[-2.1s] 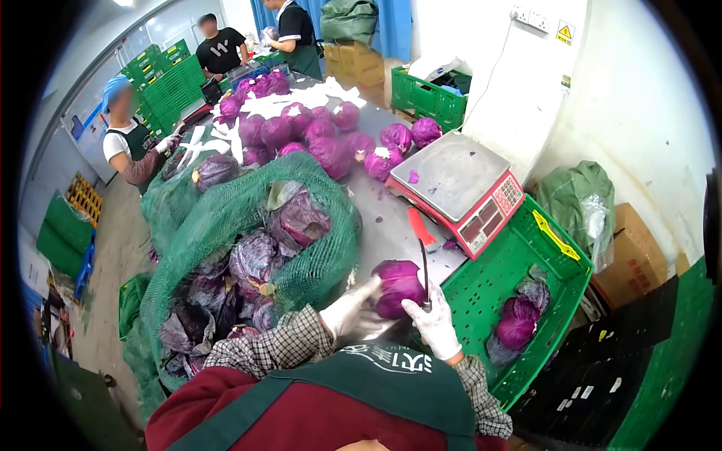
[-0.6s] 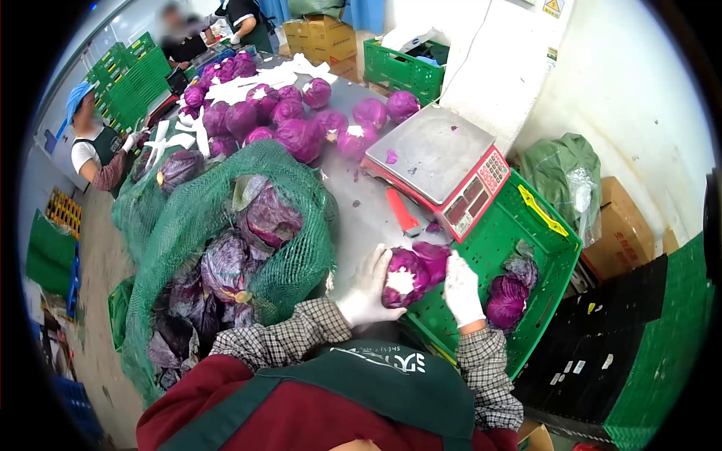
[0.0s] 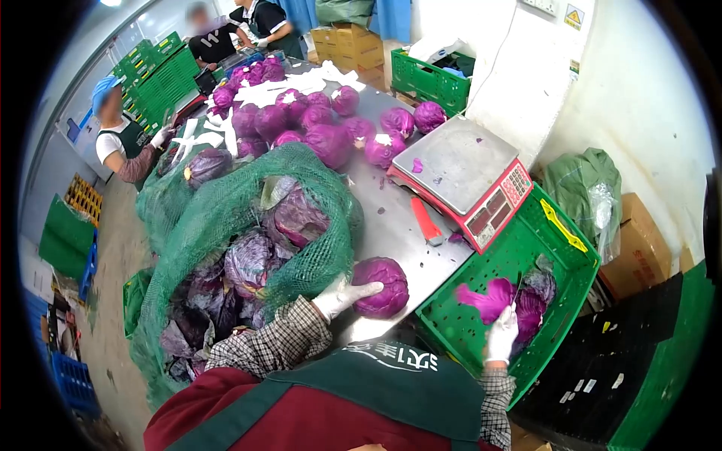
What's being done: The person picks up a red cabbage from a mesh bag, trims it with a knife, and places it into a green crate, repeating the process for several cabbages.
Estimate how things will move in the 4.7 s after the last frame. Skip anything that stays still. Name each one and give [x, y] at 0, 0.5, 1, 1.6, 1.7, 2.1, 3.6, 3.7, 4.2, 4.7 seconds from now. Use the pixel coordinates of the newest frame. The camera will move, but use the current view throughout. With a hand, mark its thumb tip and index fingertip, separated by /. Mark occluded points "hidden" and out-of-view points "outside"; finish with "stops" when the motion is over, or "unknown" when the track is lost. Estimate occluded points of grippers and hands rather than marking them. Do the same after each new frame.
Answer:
red cabbage: [380, 286] [398, 296] [409, 294] [403, 288] [397, 283] [399, 279] [379, 218] [371, 210] [170, 153] [216, 114]
curved knife: [517, 293] [424, 304] [434, 301] [441, 279] [434, 280] [437, 271] [408, 301] [478, 286] [433, 277] [423, 261]
left hand: [382, 288]/[370, 264] [398, 321]/[384, 264] [405, 322]/[393, 263] [406, 293]/[398, 270] [402, 279]/[399, 266] [402, 263]/[404, 258] [333, 219]/[378, 206] [325, 219]/[365, 198] [156, 162]/[173, 143] [185, 123]/[205, 126]
right hand: [500, 309]/[503, 305] [420, 311]/[427, 300] [432, 309]/[434, 298] [423, 301]/[426, 293] [417, 308]/[422, 295] [415, 301]/[421, 286] [386, 331]/[388, 325] [437, 319]/[444, 311] [409, 325]/[406, 318] [382, 294]/[386, 292]

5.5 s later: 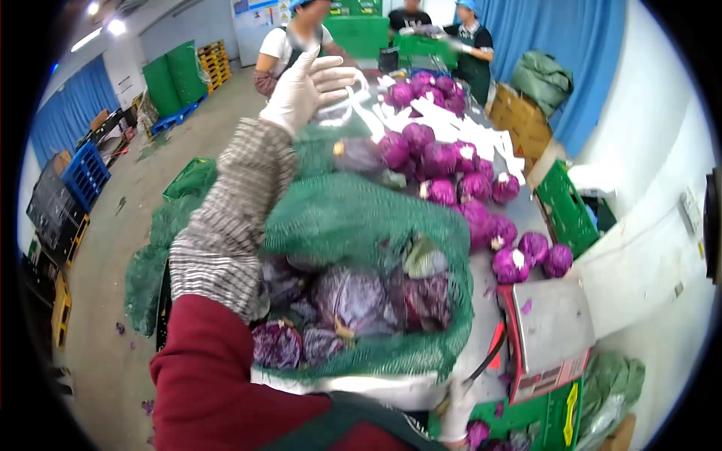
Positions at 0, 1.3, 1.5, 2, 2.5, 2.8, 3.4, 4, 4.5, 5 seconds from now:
curved knife: [483, 364] outside outside [470, 426] [462, 422] [470, 415] [454, 430] [492, 405] [492, 404] [511, 432]
red cabbage: [350, 300] [479, 422] [455, 414] [455, 417] [463, 415] [463, 414] [457, 422] [454, 401] [444, 417] [453, 407]
dark outer cabbage leaf: hidden hidden hidden hidden hidden hidden hidden [424, 357] [514, 398] [479, 427]
left hand: [319, 50]/[344, 67] outside/[477, 380] [450, 436]/[463, 395] [443, 433]/[470, 383] [453, 433]/[474, 388] [463, 429]/[470, 390] [450, 436]/[473, 394] [438, 412]/[457, 373] [497, 450]/[553, 393] [442, 416]/[474, 383]
right hand: [445, 386]/[448, 379] outside/[501, 438] [470, 428]/[466, 418] [448, 447]/[454, 443] [446, 440]/[446, 442] [461, 430]/[457, 434] [437, 445]/[436, 446] [460, 420]/[478, 414] [463, 416]/[474, 412] [488, 444]/[492, 440]

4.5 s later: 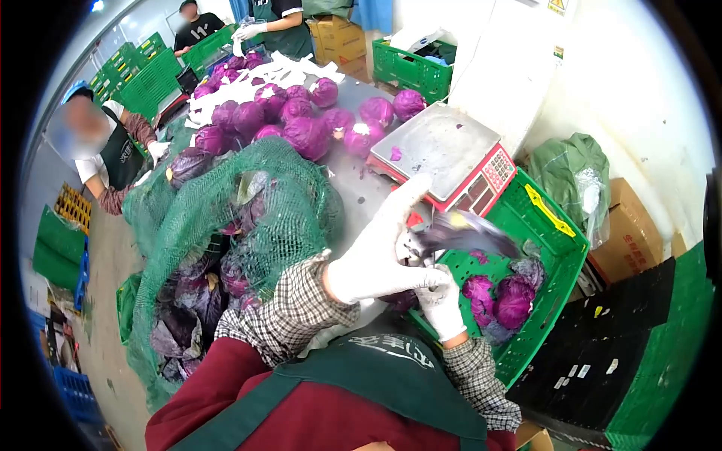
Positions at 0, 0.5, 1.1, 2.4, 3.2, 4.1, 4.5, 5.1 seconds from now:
curved knife: [432, 250] [480, 261] [427, 262] hidden [405, 246] [409, 260] [410, 266] [412, 298]
red cabbage: [400, 295] [398, 281] [411, 278] [372, 273] [404, 264] [379, 276] [384, 272] [383, 264]
dark outer cabbage leaf: [468, 235] [476, 284] stops
left hand: [438, 281]/[426, 181] [393, 296]/[397, 247] [407, 303]/[409, 234] [379, 291]/[353, 239] [410, 287]/[389, 246] [384, 267]/[376, 253] [402, 259]/[386, 257] [389, 241]/[379, 251]
right hand: [416, 281]/[423, 270] [468, 287]/[471, 281] [429, 293]/[433, 272] [495, 292]/[505, 279] [412, 278]/[424, 255] [494, 296]/[506, 286] [403, 288]/[427, 253] [417, 304]/[419, 301]

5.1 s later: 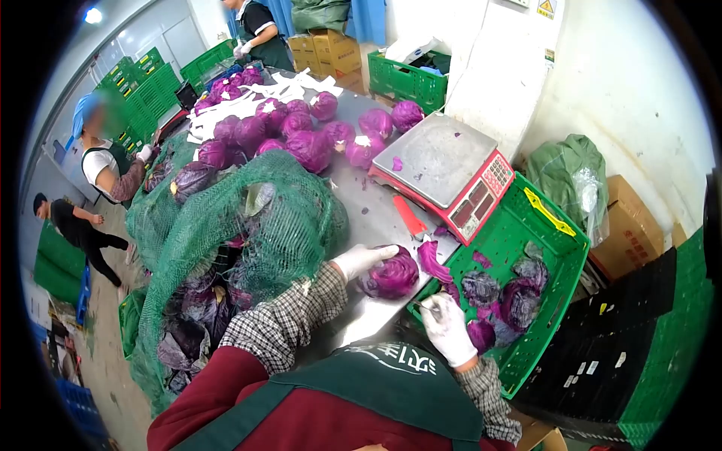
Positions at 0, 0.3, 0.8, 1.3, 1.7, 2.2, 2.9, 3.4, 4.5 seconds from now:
curved knife: [420, 302] [413, 293] [403, 278] [443, 297] [414, 274] [429, 292] [421, 276] [435, 272] [504, 287]
red cabbage: [389, 272] [386, 271] [385, 269] [397, 289] [403, 294] [395, 287] [387, 281] [404, 280] [379, 285]
left hand: [394, 248]/[385, 259] [387, 246]/[386, 263] [382, 239]/[380, 258] [405, 306]/[395, 250] [409, 314]/[405, 257] [396, 302]/[394, 249] [388, 280]/[382, 249] [405, 305]/[406, 247] [380, 310]/[371, 260]
right hand: [425, 308]/[427, 305] [455, 307]/[465, 290] [410, 307]/[410, 298] [427, 302]/[439, 281] [429, 298]/[431, 291] [418, 302]/[427, 290] [409, 294]/[412, 287] [423, 295]/[428, 287] [483, 309]/[488, 303]

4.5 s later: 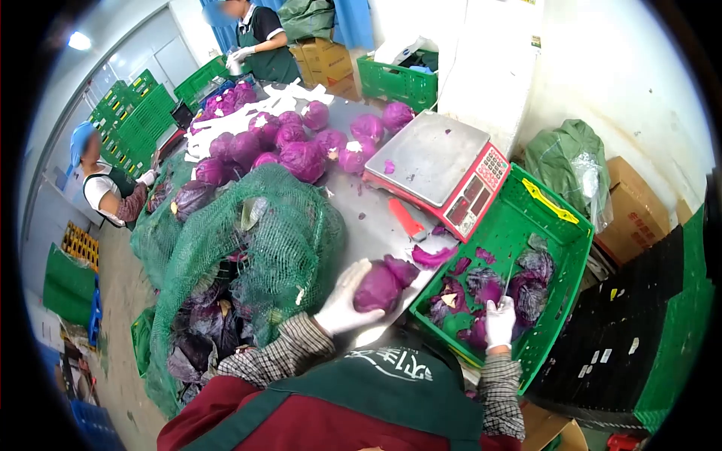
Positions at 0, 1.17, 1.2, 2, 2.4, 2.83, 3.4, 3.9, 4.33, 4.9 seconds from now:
curved knife: [508, 282] [419, 275] [416, 279] [471, 274] [400, 265] [413, 278] [427, 286] [441, 264] [419, 275] [470, 268]
red cabbage: [377, 289] [388, 268] [389, 270] [381, 275] [389, 278] [385, 277] [391, 297] [386, 305] [381, 296] [382, 293]
left hand: [379, 314]/[368, 264] [390, 255]/[373, 243] [391, 254]/[372, 243] [373, 268]/[367, 248] [388, 277]/[376, 249] [377, 271]/[374, 248] [383, 307]/[387, 269] [387, 327]/[362, 276] [383, 301]/[375, 275] [369, 300]/[367, 257]
right hand: [487, 305]/[493, 299] [422, 290]/[435, 275] [407, 290]/[419, 274] [460, 289]/[459, 290] [407, 292]/[413, 283] [410, 298]/[417, 278] [417, 295]/[427, 276] [428, 285]/[436, 281] [408, 304]/[422, 275] [462, 287]/[461, 279]

